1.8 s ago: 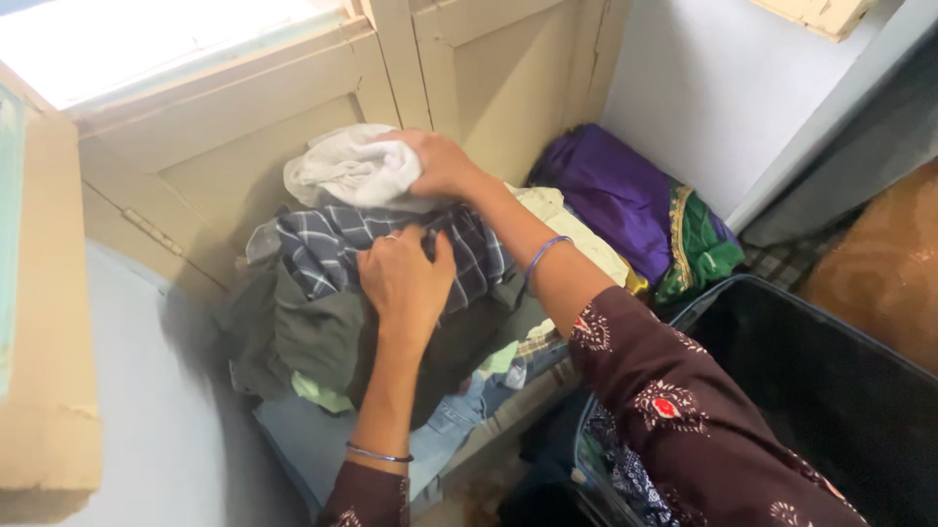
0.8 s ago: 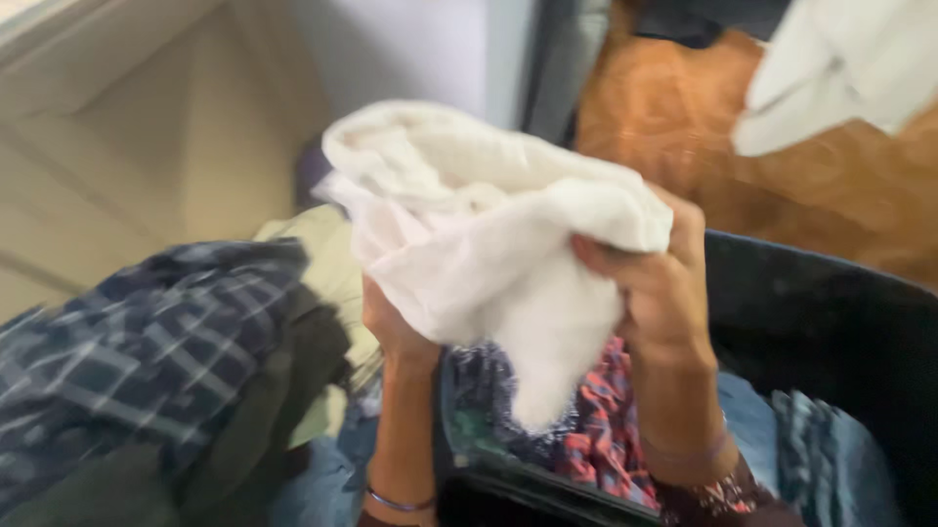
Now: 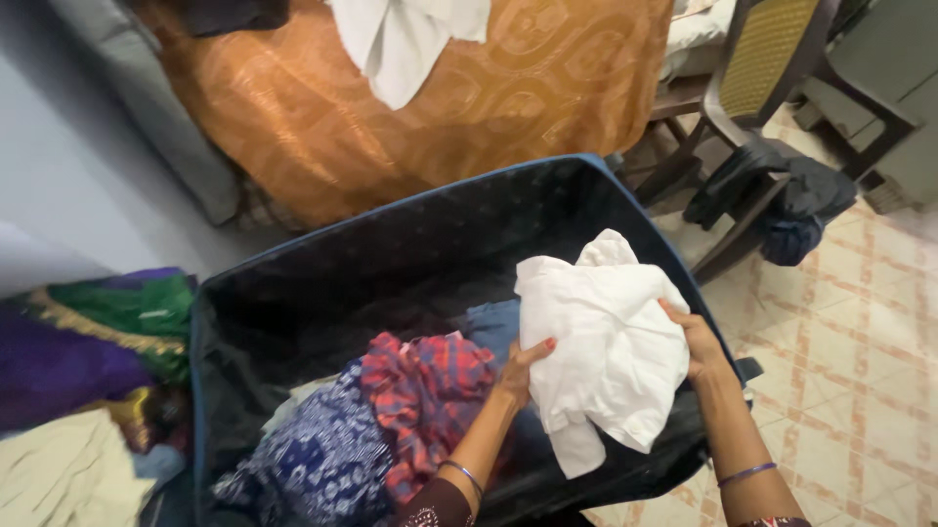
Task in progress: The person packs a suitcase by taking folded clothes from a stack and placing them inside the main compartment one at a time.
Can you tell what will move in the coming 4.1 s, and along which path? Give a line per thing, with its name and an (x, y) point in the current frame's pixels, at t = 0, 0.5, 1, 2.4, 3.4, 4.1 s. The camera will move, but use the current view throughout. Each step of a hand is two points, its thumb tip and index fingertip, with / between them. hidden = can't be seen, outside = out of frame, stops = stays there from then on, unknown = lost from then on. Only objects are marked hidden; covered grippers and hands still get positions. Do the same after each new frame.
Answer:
white garment: (601, 348) (545, 372) (533, 381) hidden hidden (514, 388)
navy checked shirt: hidden hidden hidden outside hidden (425, 467)
left hand: (551, 339)/(563, 325) (544, 374)/(497, 323) (520, 422)/(515, 352) outside outside (346, 421)/(369, 383)
right hand: (661, 302)/(638, 300) (576, 382)/(583, 298) (555, 403)/(507, 344) outside unknown

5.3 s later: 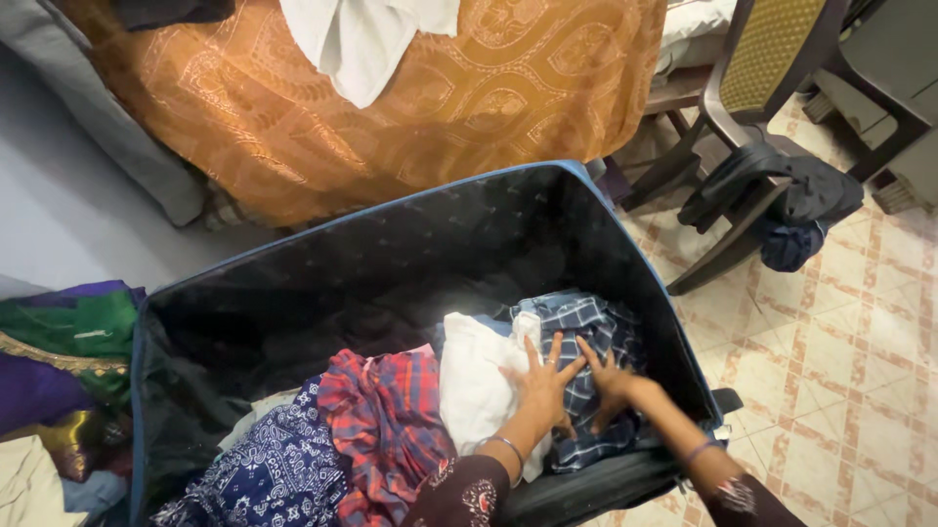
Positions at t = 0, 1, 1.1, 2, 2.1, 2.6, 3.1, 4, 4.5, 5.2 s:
navy checked shirt: (583, 373) (551, 401) stops
dark grey buttoned shirt: hidden hidden hidden outside outside hidden outside (384, 481) (364, 494) (331, 521)
left hand: (571, 436)/(585, 358) (373, 448)/(348, 420) (258, 522)/(223, 491) unknown
right hand: (593, 432)/(575, 341) (360, 439)/(320, 376) (266, 505)/(223, 448) outside outside unknown

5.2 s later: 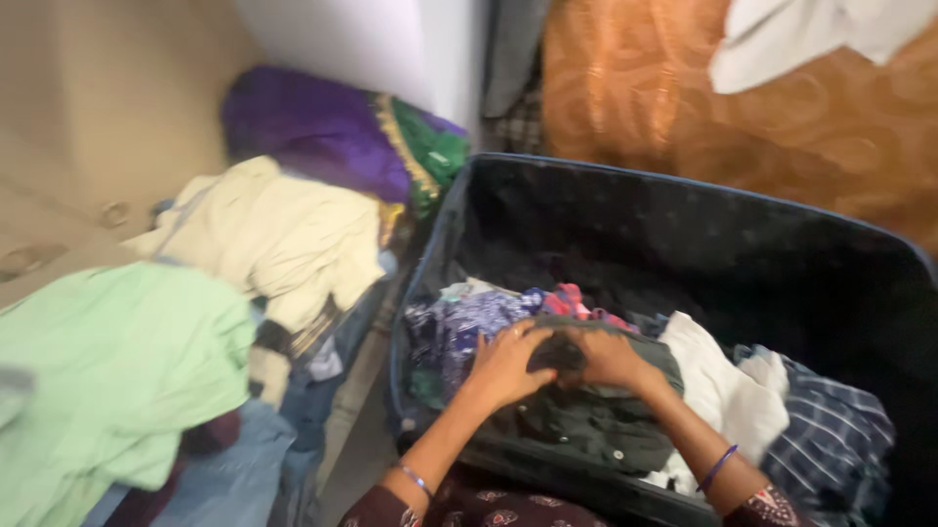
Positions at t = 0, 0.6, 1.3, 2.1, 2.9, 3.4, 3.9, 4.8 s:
mint green shirt: (117, 373) (117, 373) (110, 418) (356, 288) (708, 439) (699, 438) (674, 439) (684, 386)
left hand: (549, 384)/(546, 334) outside outside (134, 382)/(99, 367) (661, 392)/(641, 352) (647, 467)/(720, 408) (639, 459)/(700, 413) (557, 402)/(546, 345)
right hand: (566, 386)/(555, 329) (183, 332)/(180, 295) (90, 359)/(86, 308) (389, 294)/(432, 271) (797, 465)/(839, 462) (760, 519)/(735, 409) (725, 472)/(705, 412) (551, 369)/(544, 323)

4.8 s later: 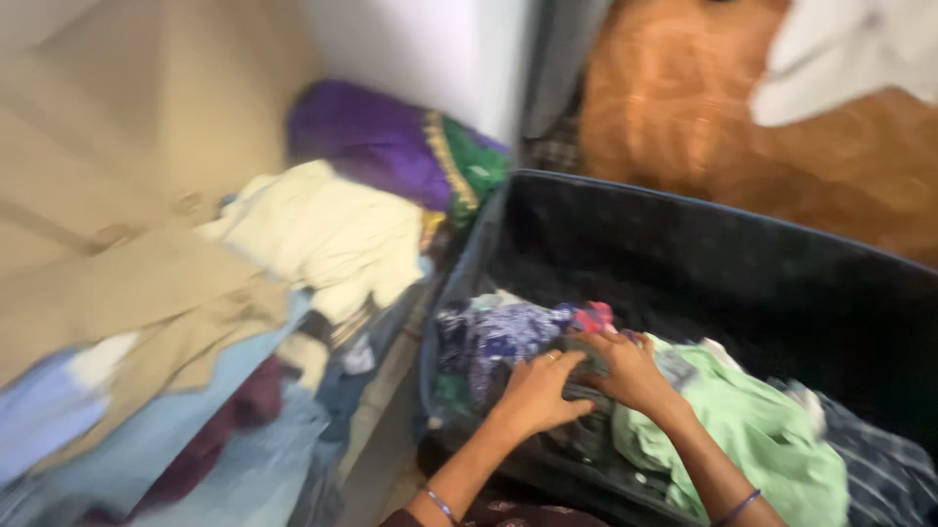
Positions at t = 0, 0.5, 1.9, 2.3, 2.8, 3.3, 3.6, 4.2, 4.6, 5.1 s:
khaki trousers: (125, 322) (125, 322) (223, 296) (503, 261) (588, 273) (562, 301) (558, 299) (563, 280) stops
light blue jeans: (169, 425) (169, 425) (169, 425) (169, 425) (169, 425) (169, 425) (169, 425) (169, 425) (169, 425) (146, 381)
left hand: (591, 408)/(583, 353) (190, 372)/(135, 352) (145, 516)/(167, 400) (354, 311)/(325, 241) (512, 271)/(504, 217) (533, 320)/(535, 303) (535, 317)/(534, 299) (404, 287)/(394, 272) (123, 377)/(92, 373) (39, 462)/outside
right hand: (584, 379)/(580, 334) (309, 357)/(291, 325) (261, 234)/(234, 224) (617, 248)/(603, 217) (635, 299)/(671, 272) (571, 341)/(582, 308) (573, 342)/(578, 341) (417, 280)/(415, 271) (266, 323)/(264, 301) (194, 330)/(228, 304)

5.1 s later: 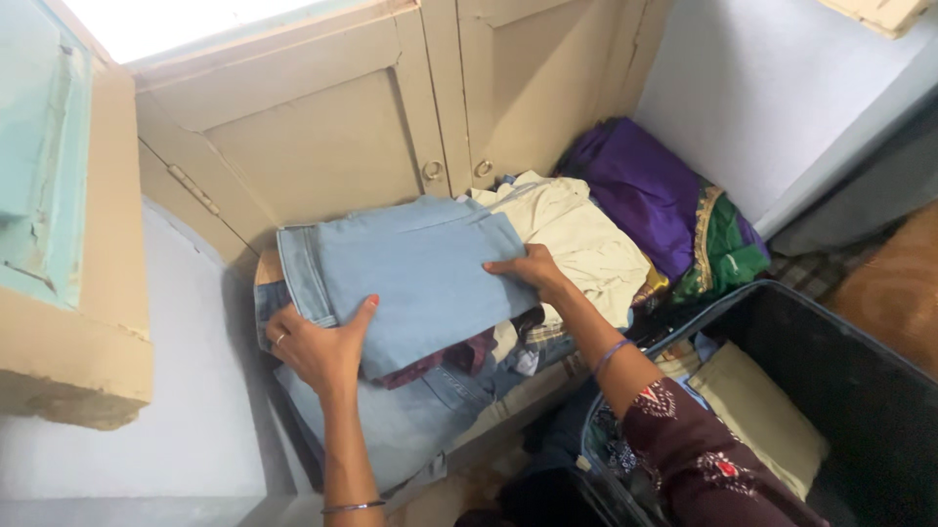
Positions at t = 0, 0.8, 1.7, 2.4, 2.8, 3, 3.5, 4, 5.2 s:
light blue jeans: (407, 278) (508, 272) (782, 433) (765, 434) (782, 419) stops
maroon checked shirt: (447, 359) (447, 359) (447, 359) (447, 359) (447, 359) (447, 359) (447, 359) (418, 303) (873, 386)
left hand: (375, 304)/(297, 308) (459, 287)/(410, 271) (761, 404)/(748, 365) (726, 463)/(743, 422) (736, 432)/(736, 418) (685, 365)/(690, 356) (423, 306)/(404, 293) (388, 307)/(310, 302) (793, 380)/(782, 322)
right hand: (486, 267)/(505, 259) (636, 270)/(655, 231) (857, 486)/(874, 485) (776, 521)/(819, 471) (771, 475)/(800, 444) (711, 381)/(730, 350) (504, 319)/(513, 284) (459, 294)/(476, 276) (878, 408)/outside

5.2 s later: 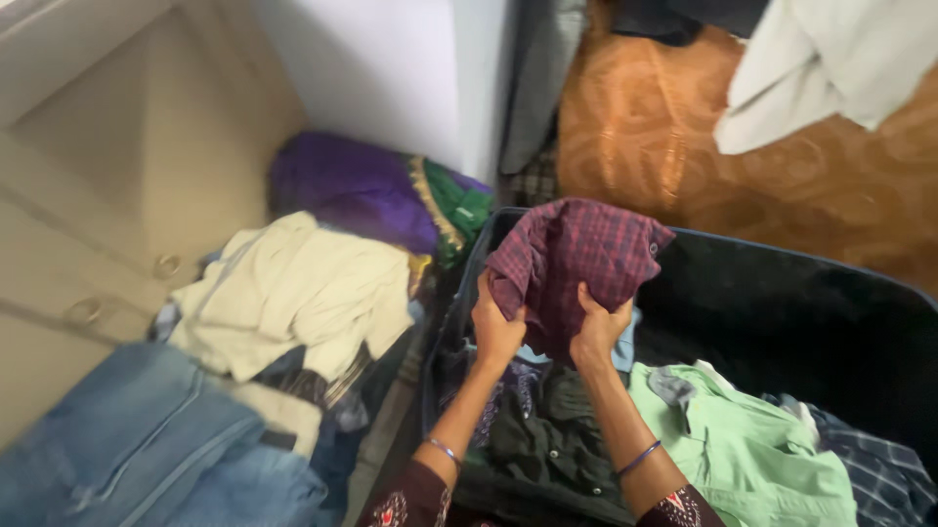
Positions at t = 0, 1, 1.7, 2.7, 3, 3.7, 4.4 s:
maroon checked shirt: (575, 266) (565, 337) (559, 325) (559, 325) (559, 325) (559, 325) hidden
blue jeans with leather patch: (125, 439) (125, 439) (125, 439) (118, 476) (111, 482) (195, 364) (588, 338)
left hand: (523, 304)/(489, 266) (542, 386)/(551, 328) (539, 350)/(531, 334) outside outside outside/(1, 514) (567, 357)/(536, 323)
right hand: (580, 286)/(617, 268) (572, 381)/(589, 337) (545, 331)/(555, 314) (159, 462)/(200, 421) (100, 451)/(137, 434) (193, 516)/(202, 375) (673, 389)/(677, 360)

